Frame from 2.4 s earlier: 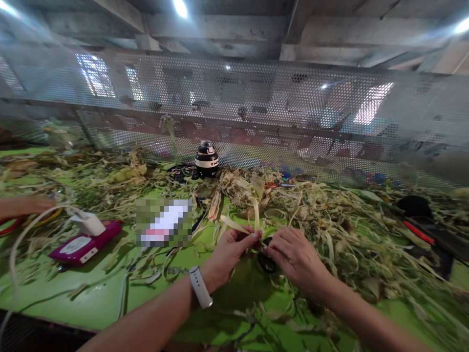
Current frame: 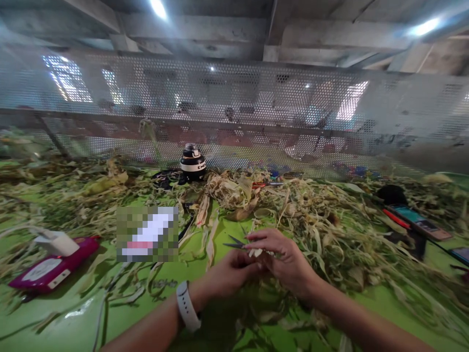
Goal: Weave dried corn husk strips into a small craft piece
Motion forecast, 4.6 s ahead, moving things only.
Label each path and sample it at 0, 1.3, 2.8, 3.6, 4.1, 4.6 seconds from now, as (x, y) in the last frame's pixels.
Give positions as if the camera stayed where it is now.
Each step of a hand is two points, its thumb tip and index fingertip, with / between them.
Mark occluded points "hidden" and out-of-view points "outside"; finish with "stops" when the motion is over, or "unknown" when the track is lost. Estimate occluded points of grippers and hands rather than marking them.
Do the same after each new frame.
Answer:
woven corn husk strip piece: (257, 253) (254, 243) (251, 239) (244, 237) (242, 231) (250, 239)
left hand: (271, 269)/(263, 281) (255, 246)/(260, 252) (252, 242)/(254, 238) (251, 238)/(244, 239) (247, 235)/(243, 232) (250, 242)/(251, 237)
right hand: (253, 250)/(245, 253) (272, 228)/(271, 226) (263, 246)/(255, 247) (257, 253)/(252, 258) (258, 251)/(260, 259) (259, 241)/(255, 241)

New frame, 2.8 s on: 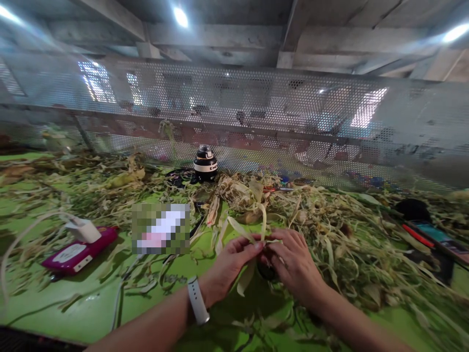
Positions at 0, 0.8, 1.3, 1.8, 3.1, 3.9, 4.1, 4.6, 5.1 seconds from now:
woven corn husk strip piece: (262, 242) (254, 241) (253, 234) (261, 243) (261, 241) (265, 272) (273, 260) (265, 246) (258, 238)
left hand: (264, 246)/(265, 243) (262, 241)/(254, 242) (258, 238)/(253, 235) (261, 245)/(261, 240) (261, 244)/(261, 242) (276, 283)/(272, 283) (277, 274)/(274, 283) (266, 250)/(270, 253) (261, 239)/(263, 241)
right hand: (273, 251)/(265, 252) (266, 258)/(261, 263) (268, 256)/(269, 264) (270, 245)/(265, 245) (284, 243)/(276, 227) (261, 271)/(256, 269) (267, 251)/(269, 253) (273, 242)/(264, 242) (279, 235)/(280, 231)

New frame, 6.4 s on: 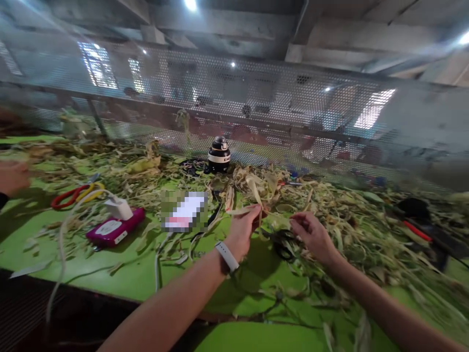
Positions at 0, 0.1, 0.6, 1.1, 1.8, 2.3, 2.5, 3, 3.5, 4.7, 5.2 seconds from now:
woven corn husk strip piece: (260, 208) (261, 209) (274, 217) (302, 215) (277, 219) (273, 217) (272, 220) (282, 222) (286, 224) (277, 230) (283, 226)
left hand: (262, 207)/(261, 207) (263, 208)/(261, 207) (275, 220)/(274, 215) (256, 202)/(253, 202) (278, 218)/(265, 207) (276, 218)/(269, 218) (278, 221)/(271, 222) (287, 232)/(284, 228) (291, 236)/(287, 229) (286, 245)/(275, 240) (278, 235)/(279, 224)
right hand: (291, 223)/(291, 221) (297, 219)/(297, 214) (282, 229)/(283, 228) (313, 216)/(310, 215) (286, 235)/(279, 224) (280, 242)/(273, 227) (274, 250)/(267, 233) (290, 229)/(287, 231) (291, 228)/(287, 227) (280, 236)/(279, 238) (283, 231)/(282, 235)

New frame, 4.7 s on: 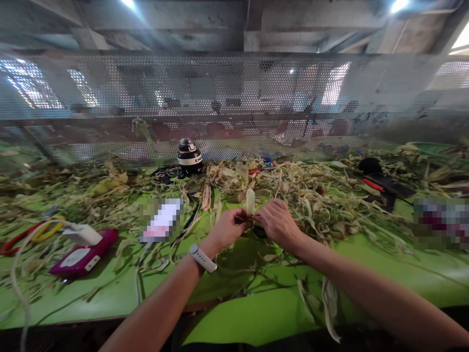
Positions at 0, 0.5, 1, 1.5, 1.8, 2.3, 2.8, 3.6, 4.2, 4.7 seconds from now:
left hand: (259, 224)/(250, 222) (250, 217)/(251, 207) (247, 220)/(251, 214) (248, 220)/(252, 208) (253, 215)/(251, 207) (249, 219)/(252, 211) (255, 214)/(250, 207) (249, 211)/(244, 204) (254, 214)/(253, 211) (258, 217)/(252, 215)
right hand: (255, 217)/(256, 220) (256, 212)/(258, 216) (254, 217)/(256, 219) (255, 215)/(257, 218) (259, 212)/(260, 215) (259, 212)/(259, 214) (258, 210)/(259, 209) (255, 222)/(250, 220) (261, 209)/(261, 212) (262, 207)/(263, 210)

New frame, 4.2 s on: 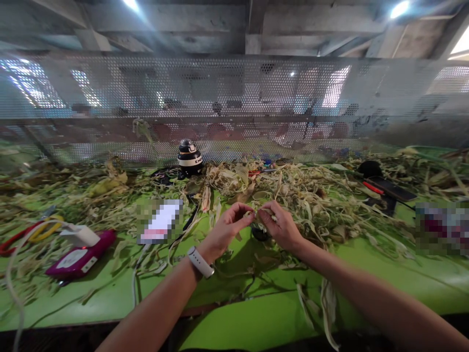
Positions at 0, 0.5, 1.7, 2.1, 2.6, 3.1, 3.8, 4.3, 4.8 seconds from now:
woven corn husk strip piece: (255, 215) (257, 213) (244, 205) (251, 203) (251, 204) (252, 216) stops
left hand: (254, 216)/(252, 214) (258, 219)/(251, 217) (242, 208)/(237, 205) (248, 209)/(240, 205) (247, 208)/(239, 206) (259, 222)/(248, 218) (261, 228)/(248, 218) (261, 227)/(250, 218) (259, 223)/(254, 217)
right hand: (260, 211)/(260, 214) (261, 210)/(262, 212) (278, 193)/(281, 203) (264, 203)/(266, 214) (264, 207)/(266, 210) (256, 215)/(256, 220) (258, 224)/(262, 231) (259, 222)/(263, 229) (258, 219)/(259, 225)

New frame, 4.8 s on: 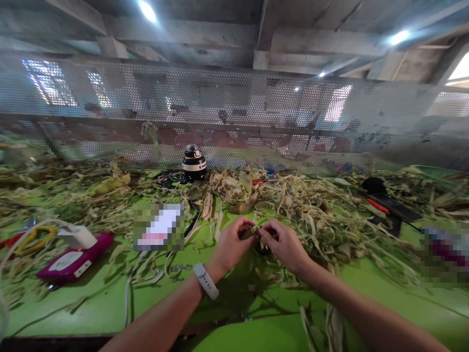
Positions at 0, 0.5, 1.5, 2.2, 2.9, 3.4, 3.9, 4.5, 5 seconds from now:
woven corn husk strip piece: (257, 230) (259, 231) (259, 229) (261, 231) (261, 235) (264, 237) (267, 250) (267, 248) (255, 228)
left hand: (262, 236)/(257, 229) (263, 239)/(261, 229) (257, 233)/(254, 229) (256, 236)/(257, 232) (256, 244)/(262, 243) (266, 250)/(264, 239) (274, 257)/(260, 266) (275, 258)/(262, 269) (258, 229)/(257, 236)
right hand: (261, 232)/(262, 238) (262, 233)/(263, 238) (264, 234)/(266, 227) (265, 234)/(265, 226) (262, 234)/(265, 235) (265, 223)/(267, 229) (263, 223)/(265, 230) (258, 230)/(263, 236) (263, 227)/(267, 234)

